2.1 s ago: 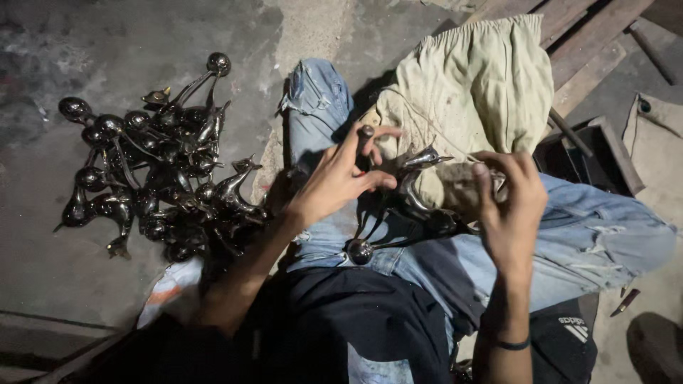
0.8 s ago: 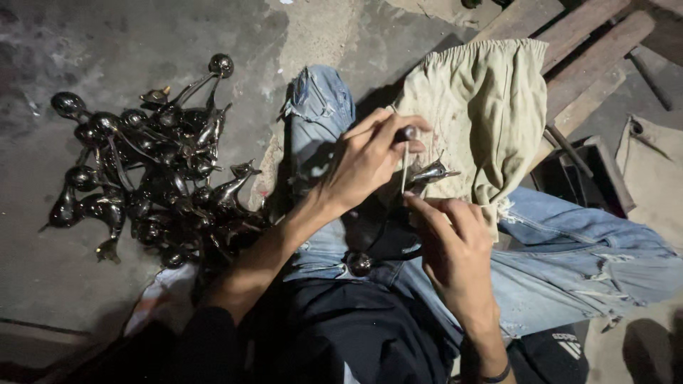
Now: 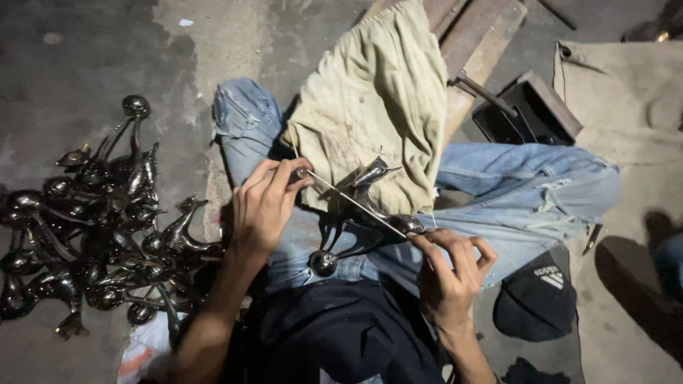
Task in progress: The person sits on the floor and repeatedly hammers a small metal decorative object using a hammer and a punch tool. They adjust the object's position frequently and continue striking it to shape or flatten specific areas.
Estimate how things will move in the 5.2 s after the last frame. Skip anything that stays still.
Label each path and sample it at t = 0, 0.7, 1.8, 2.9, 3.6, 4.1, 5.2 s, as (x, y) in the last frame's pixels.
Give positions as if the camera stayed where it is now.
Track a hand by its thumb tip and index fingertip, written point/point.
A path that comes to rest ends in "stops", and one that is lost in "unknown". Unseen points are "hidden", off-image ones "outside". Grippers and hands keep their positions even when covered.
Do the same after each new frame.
dark metal deer figurine: (365, 205) (392, 206) (362, 206) stops
metal punch tool: (299, 174) (394, 154) (340, 180) (276, 198) (329, 117) (375, 125) (399, 141)
wooden mallet stick: hidden hidden (462, 244) (507, 238) (503, 206) (509, 212) (476, 149)
white cord loop: (354, 202) (381, 230) (348, 204) stops
left hand: (309, 179)/(303, 163) (413, 172)/(394, 144) (381, 196)/(361, 171) (298, 216)/(278, 184) (351, 138)/(337, 106) (381, 162)/(389, 123) (384, 167)/(404, 121)
right hand: (425, 244)/(416, 234) (434, 230)/(429, 226) (449, 208)/(453, 182) (481, 232)/(522, 215) (469, 218)/(495, 213) (466, 225)/(482, 209) (467, 182)/(495, 134)

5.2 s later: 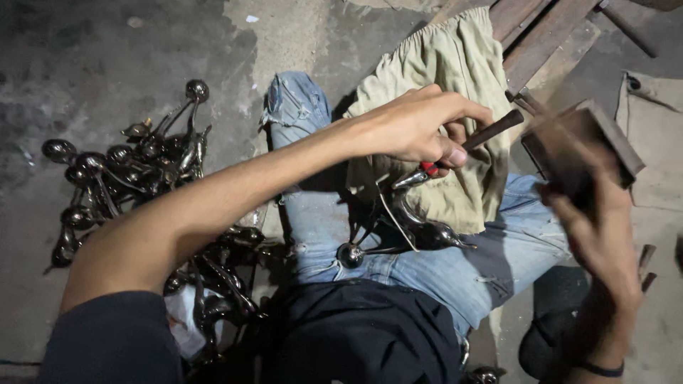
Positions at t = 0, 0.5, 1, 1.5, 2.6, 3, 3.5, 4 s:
metal punch tool: (486, 134) (441, 133) (401, 113) (360, 104) (332, 104) (348, 116) (382, 124) (412, 71)
wooden mallet stick: (566, 155) (541, 143) (538, 118) (474, 98) (427, 80) (444, 119) (453, 130) (581, 135)
left hand: (464, 160)/(493, 116) (417, 160)/(443, 121) (379, 139)/(403, 99) (344, 133)/(364, 94) (306, 128)/(336, 96) (327, 147)/(351, 111) (361, 159)/(384, 123) (408, 108)/(414, 85)
right hand: (550, 189)/(591, 141) (509, 192)/(537, 140) (482, 172)/(518, 125) (442, 143)/(465, 94) (420, 132)/(422, 66) (434, 142)/(446, 90) (472, 158)/(491, 91) (524, 186)/(568, 142)

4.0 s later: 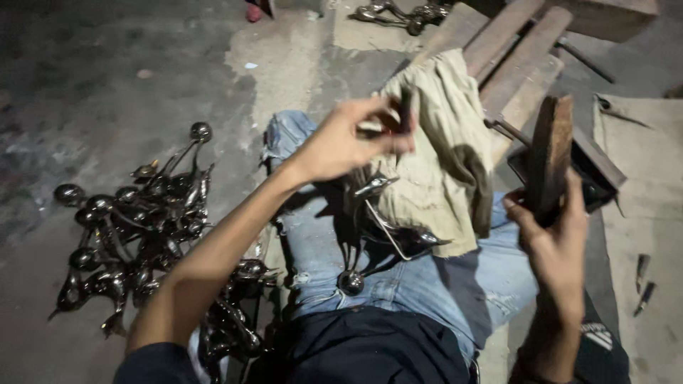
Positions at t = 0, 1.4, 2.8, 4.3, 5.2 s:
dark metal deer figurine: (386, 227) (386, 227) (383, 229) (428, 193) (423, 209)
metal punch tool: (404, 117) (381, 21) hidden (550, 140) (505, 181)
wooden mallet stick: (549, 160) (563, 148) hidden (455, 247) (455, 247)
left hand: (404, 147)/(407, 128) (393, 36)/(391, 35) (372, 209)/(360, 176) (431, 210)/(416, 203) (410, 236)/(407, 229)
right hand: (508, 205)/(540, 166) (526, 157)/(558, 143) (455, 205)/(447, 176) (549, 135)/(536, 132) (477, 188)/(498, 161)

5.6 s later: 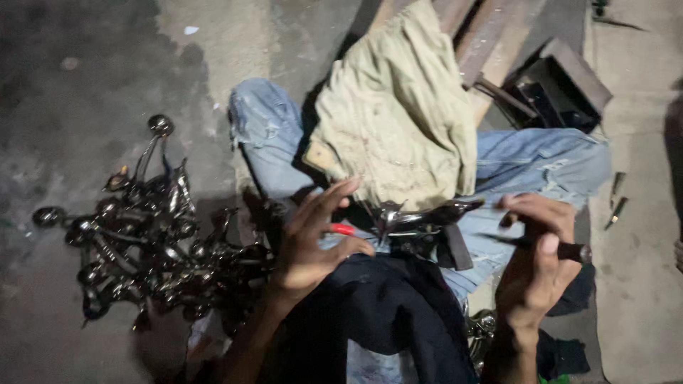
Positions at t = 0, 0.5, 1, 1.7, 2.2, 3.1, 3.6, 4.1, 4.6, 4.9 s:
dark metal deer figurine: (414, 220) (400, 216) (394, 216) (393, 215) (393, 218) (391, 224) (392, 225) (394, 227) (413, 238) (422, 242)
metal punch tool: (539, 246) (447, 252) (437, 251) (436, 262) (433, 269) (427, 281) (430, 279) (439, 291) (508, 277) (484, 256)
left hand: (363, 247)/(351, 187) (375, 250)/(383, 208) (371, 252)/(376, 206) (372, 250)/(376, 202) (369, 250)/(375, 207) (366, 254)/(371, 213) (366, 253)/(372, 214) (367, 265)/(374, 216) (382, 236)/(389, 211) (383, 221)/(385, 190)
right hand: (549, 240)/(512, 220) (407, 243)/(445, 237) (400, 240)/(415, 237) (403, 240)/(417, 237) (402, 248)/(410, 249) (391, 262)/(399, 266) (391, 265)/(399, 270) (405, 278)/(415, 282) (469, 253)/(491, 255) (458, 252)/(502, 238)

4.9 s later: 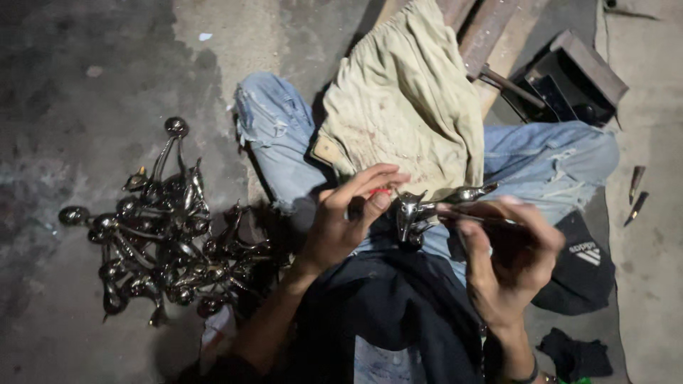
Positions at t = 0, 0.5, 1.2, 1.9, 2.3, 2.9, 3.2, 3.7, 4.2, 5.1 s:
dark metal deer figurine: (429, 211) (427, 196) (442, 182) stops
metal punch tool: (491, 222) (463, 191) (435, 80) (483, 54) (483, 60) (480, 83) (476, 91) (467, 95) (465, 115) (455, 125)
wooden mallet stick: (458, 241) (464, 234) (473, 224) (534, 167) (675, 84) (649, 77) (587, 109) (667, 94) (680, 84) (662, 109)
left hand: (390, 192)/(392, 165) (406, 180)/(427, 153) (448, 111)/(445, 85) (482, 84)/(490, 68) (464, 79)/(484, 46) (450, 99)/(470, 80) (442, 103)/(467, 92) (440, 112)/(460, 92) (435, 121)/(458, 110) (439, 131)/(444, 128)
right hand: (465, 220)/(508, 202) (439, 196)/(466, 159) (476, 199)/(491, 191) (561, 154)/(539, 178) (643, 104)/outside (610, 54)/outside (587, 59)/outside (612, 95)/(624, 29) (639, 104)/(647, 46) (635, 119)/(631, 114)

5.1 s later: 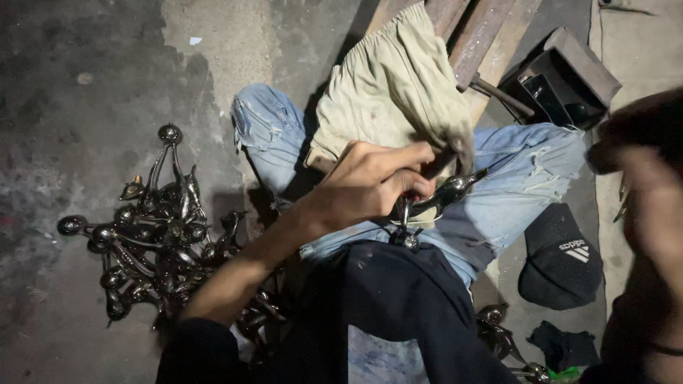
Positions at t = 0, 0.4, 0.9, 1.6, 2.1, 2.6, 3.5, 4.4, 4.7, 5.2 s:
metal punch tool: (440, 169) (445, 178) (448, 169) (441, 161) (443, 162) (440, 154) (415, 125) (430, 148) stops
wooden mallet stick: (638, 130) (592, 142) (541, 138) (626, 90) (590, 99) (633, 64) (594, 91) (663, 9) (523, 105) (596, 60)
left hand: (425, 174)/(430, 171) (415, 172)/(443, 166) (421, 177)/(439, 163) (418, 174)/(431, 157) (425, 182)/(427, 179) (421, 173)/(428, 164) (433, 145)/(430, 135) (422, 160)/(429, 145) (418, 167)/(421, 145) (421, 163)/(422, 136)
right hand: (607, 156)/(605, 148) (590, 155)/(606, 106) (585, 170)/(567, 115) (603, 106)/(585, 99) (590, 135)/(560, 96) (605, 97)/(597, 96) (580, 118)/(596, 52) (601, 88)/outside (600, 123)/(551, 59) (590, 131)/(536, 74)

